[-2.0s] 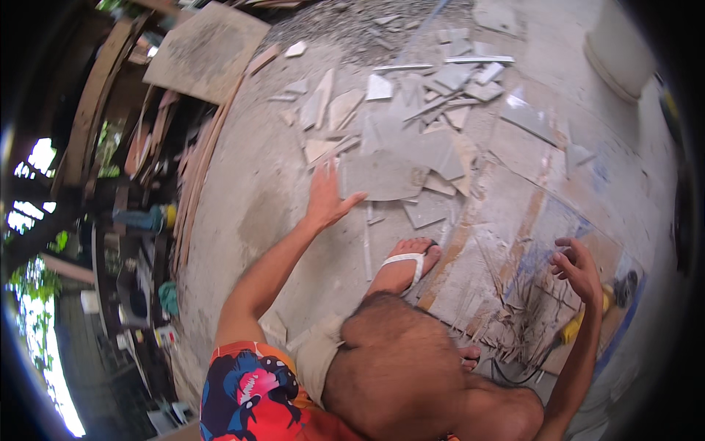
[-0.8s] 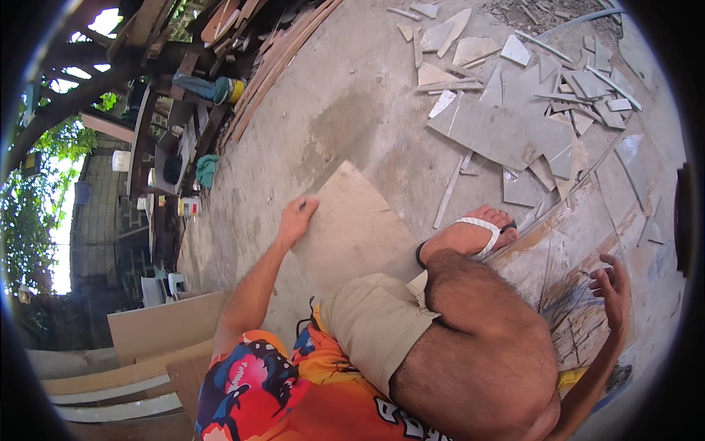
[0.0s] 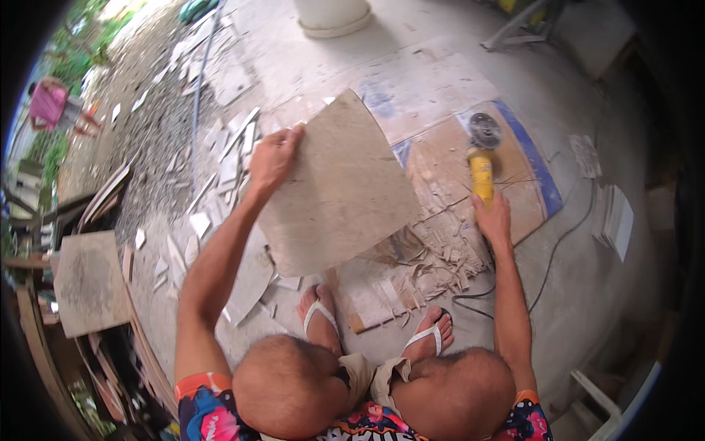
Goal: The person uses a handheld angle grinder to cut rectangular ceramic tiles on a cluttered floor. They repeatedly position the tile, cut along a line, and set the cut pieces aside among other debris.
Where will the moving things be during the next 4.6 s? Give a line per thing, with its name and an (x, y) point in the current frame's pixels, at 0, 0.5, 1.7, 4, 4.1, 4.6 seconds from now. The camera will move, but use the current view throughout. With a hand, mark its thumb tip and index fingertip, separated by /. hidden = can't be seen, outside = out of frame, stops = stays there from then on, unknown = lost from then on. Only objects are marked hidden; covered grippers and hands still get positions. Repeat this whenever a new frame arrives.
large beige ceramic tile: (334, 190) (376, 205) stops
yellow angle grinder: (481, 168) (483, 173) (346, 218) (380, 167) stops
left hand: (296, 133)/(291, 140) (367, 133)/(363, 133) (318, 216)/(347, 208) (371, 156)/(371, 164) (372, 158)/(371, 164) (372, 155)/(370, 157)
right hand: (478, 198)/(493, 196) (485, 203)/(495, 202) (347, 264)/(356, 241) (383, 202)/(397, 187) stops

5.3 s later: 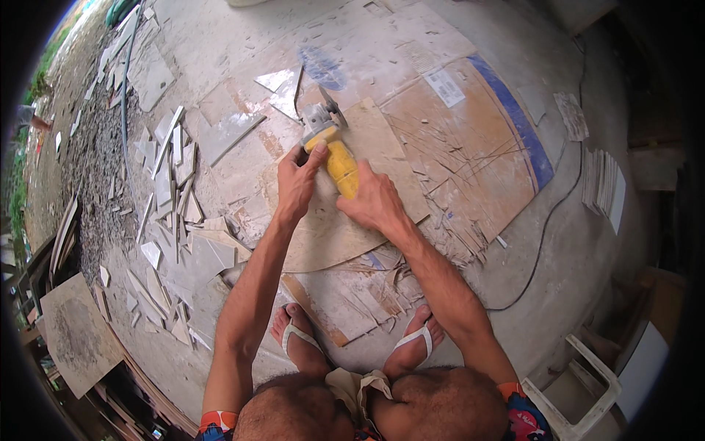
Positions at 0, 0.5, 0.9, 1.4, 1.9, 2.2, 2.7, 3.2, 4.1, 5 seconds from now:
yellow angle grinder: (336, 155) (338, 158) (340, 160) (344, 166) (348, 171) (350, 175) (355, 182) (361, 189) (371, 204) (379, 217)
left hand: (324, 144)/(323, 146) (325, 145)/(324, 149) (327, 149)/(325, 151) (330, 154)/(328, 155) (334, 160)/(330, 161) (336, 165)/(332, 164) (342, 172)/(337, 170) (347, 180)/(342, 177) (361, 195)/(354, 189) (373, 212)/(363, 202)
right hand: (346, 198)/(363, 175) (349, 201)/(364, 179) (350, 203)/(366, 180) (355, 208)/(370, 186) (359, 214)/(373, 191) (363, 217)/(377, 195) (367, 225)/(382, 203) (371, 233)/(386, 211) (378, 246)/(393, 224) (389, 261)/(403, 237)

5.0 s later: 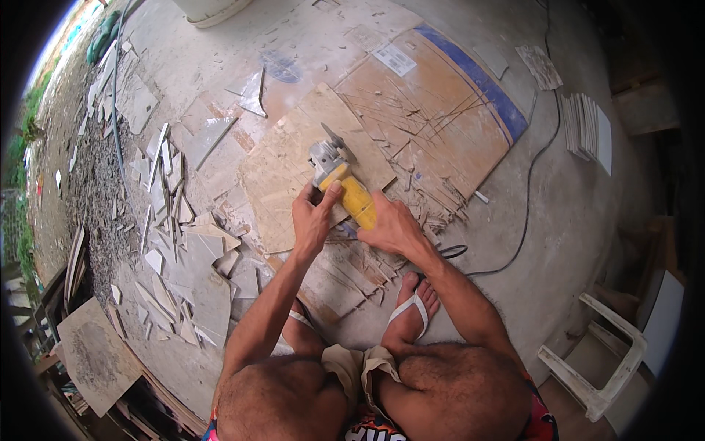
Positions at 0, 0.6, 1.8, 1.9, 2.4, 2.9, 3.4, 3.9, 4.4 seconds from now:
yellow angle grinder: (348, 189) (357, 198) (318, 155) (309, 147) (298, 134) (310, 148) (300, 138) (303, 141) (311, 149)
left hand: (338, 183)/(333, 178) (347, 193)/(341, 190) (303, 147)/(303, 150) (294, 137)/(296, 144) (283, 124)/(287, 134) (295, 140)/(296, 146) (283, 127)/(286, 136) (289, 131)/(290, 141) (296, 139)/(296, 149)
right hand: (364, 229)/(377, 205) (373, 239)/(385, 215) (333, 193)/(346, 171) (324, 185)/(337, 162) (310, 171)/(326, 150) (324, 186)/(339, 163) (312, 175)/(328, 154) (315, 180)/(331, 157) (326, 189)/(340, 166)

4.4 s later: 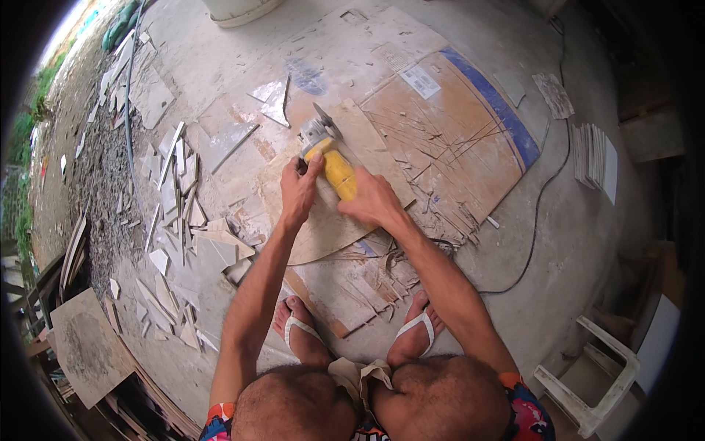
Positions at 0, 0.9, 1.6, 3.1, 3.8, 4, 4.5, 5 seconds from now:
yellow angle grinder: (333, 164) (343, 177) (337, 170) (352, 188) (346, 179) (351, 185) (357, 192) (351, 185)
left hand: (319, 153)/(316, 162) (329, 166)/(326, 173) (323, 159)/(320, 167) (340, 180)/(334, 184) (333, 168)/(328, 178) (337, 176)/(332, 184) (344, 184)/(336, 188) (339, 177)/(332, 184)
right hand: (346, 205)/(360, 183) (357, 217)/(371, 195) (349, 209)/(363, 188) (366, 229)/(379, 206) (358, 219)/(373, 198) (364, 226)/(377, 204) (371, 234)/(384, 211) (363, 225)/(378, 206)

